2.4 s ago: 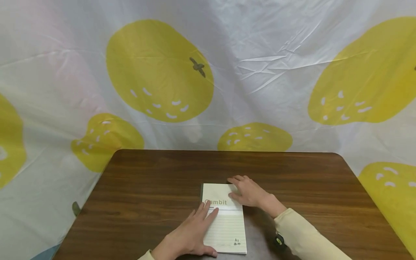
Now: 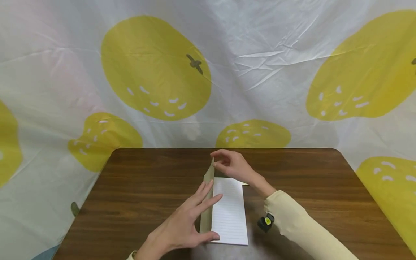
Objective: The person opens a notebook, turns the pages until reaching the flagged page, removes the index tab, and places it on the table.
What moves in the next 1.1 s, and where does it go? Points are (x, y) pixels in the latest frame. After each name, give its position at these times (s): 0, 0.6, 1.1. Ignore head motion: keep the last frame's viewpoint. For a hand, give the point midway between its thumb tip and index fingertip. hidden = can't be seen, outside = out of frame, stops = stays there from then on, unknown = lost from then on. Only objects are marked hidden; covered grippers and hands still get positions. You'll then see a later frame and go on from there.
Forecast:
cream-covered lined notebook: (221, 209) (216, 208) (209, 208)
left hand: (222, 211) (203, 203) (189, 202)
right hand: (214, 159) (211, 163) (209, 178)

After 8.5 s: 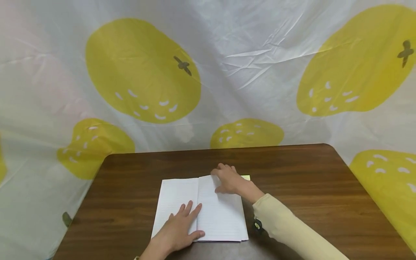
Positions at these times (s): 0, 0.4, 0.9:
right hand: (215, 180) (226, 172) (233, 182)

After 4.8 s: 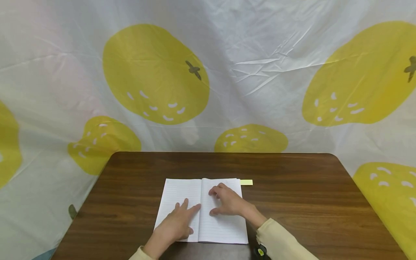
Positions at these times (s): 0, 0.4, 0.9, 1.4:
right hand: (213, 199) (212, 192) (210, 188) (211, 188)

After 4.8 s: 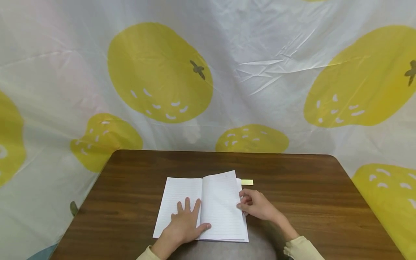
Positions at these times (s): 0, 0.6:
left hand: (207, 207) (208, 197)

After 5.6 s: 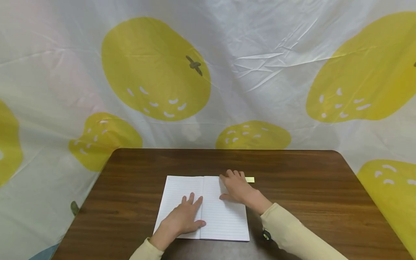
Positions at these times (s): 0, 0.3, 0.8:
right hand: (222, 183) (227, 183) (239, 179)

